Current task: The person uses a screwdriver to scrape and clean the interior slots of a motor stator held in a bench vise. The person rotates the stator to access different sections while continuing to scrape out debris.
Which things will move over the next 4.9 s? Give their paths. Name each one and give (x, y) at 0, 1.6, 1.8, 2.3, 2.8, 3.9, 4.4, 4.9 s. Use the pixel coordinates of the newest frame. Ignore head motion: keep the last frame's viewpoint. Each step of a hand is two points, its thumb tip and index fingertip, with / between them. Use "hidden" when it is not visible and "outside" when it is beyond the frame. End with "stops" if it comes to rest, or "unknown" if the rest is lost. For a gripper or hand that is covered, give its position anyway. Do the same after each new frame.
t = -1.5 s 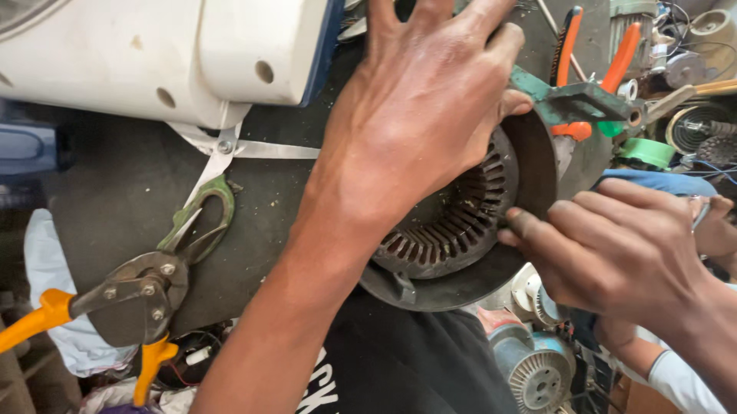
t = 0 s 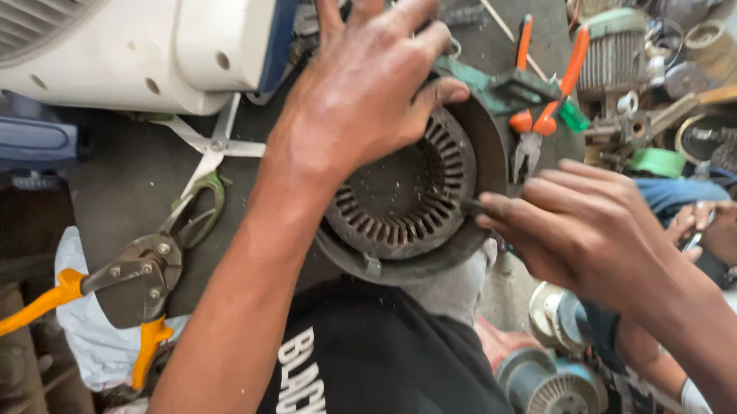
motor stator in green metal housing: (400, 184) hidden (419, 176) (410, 173) (419, 185) (441, 175) (443, 172) (446, 169)
yellow-handled screwdriver: (474, 208) (490, 248) (494, 249) (470, 217) (490, 237) (487, 214) (498, 200) (492, 201)
right hand: (499, 233)/(488, 201) (476, 249)/(480, 233) (472, 244)/(484, 231) (447, 217)/(458, 193) (469, 225)/(484, 220) (473, 219)/(470, 198) (495, 235)/(477, 209) (484, 233)/(476, 197)

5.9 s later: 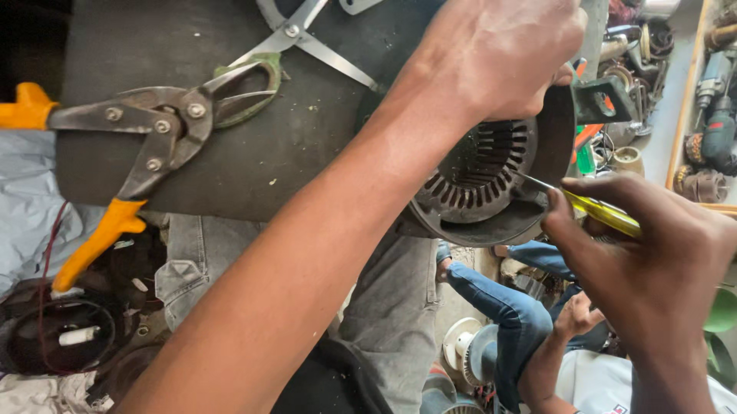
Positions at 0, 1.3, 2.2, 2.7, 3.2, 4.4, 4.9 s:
motor stator in green metal housing: (479, 161) (481, 165) (481, 163) (502, 163) (496, 173) (511, 156) (514, 156)
yellow-handled screwdriver: (585, 205) (556, 217) (583, 223) (560, 254) (571, 260) (567, 306) (553, 323)
left hand: (537, 66)/(542, 48) (551, 72)/(549, 51) (570, 79)/(567, 36) (580, 78)/(573, 31) (572, 88)/(568, 47) (541, 74)/(552, 49) (546, 73)/(563, 37)
right hand: (553, 200)/(571, 185) (546, 217)/(562, 198) (564, 218)/(585, 209) (537, 245)/(558, 225) (547, 264)/(549, 245) (575, 289)/(562, 261) (586, 328)/(572, 298)

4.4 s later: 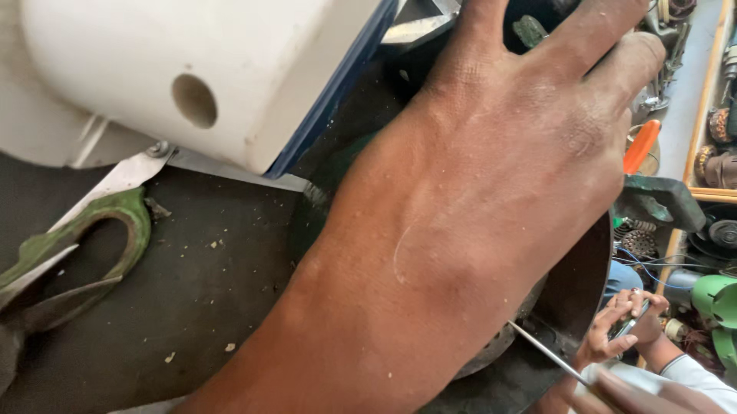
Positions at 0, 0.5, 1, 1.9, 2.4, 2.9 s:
motor stator in green metal housing: (484, 287) (484, 303) (484, 300) (465, 302) (484, 302) (488, 309)
yellow-handled screwdriver: (570, 370) (553, 388) (566, 381) (590, 392) (534, 383) (546, 365)
left hand: (532, 167)/(550, 128) (537, 173)/(568, 117) (543, 182)/(587, 114) (577, 185)/(590, 125) (565, 213)/(578, 130) (576, 208)/(581, 121)
right hand: (581, 351)/(568, 312) (592, 400)/(577, 358) (583, 384)/(566, 346) (547, 364)/(579, 345) (518, 383)/(537, 359) (514, 352)/(538, 338)

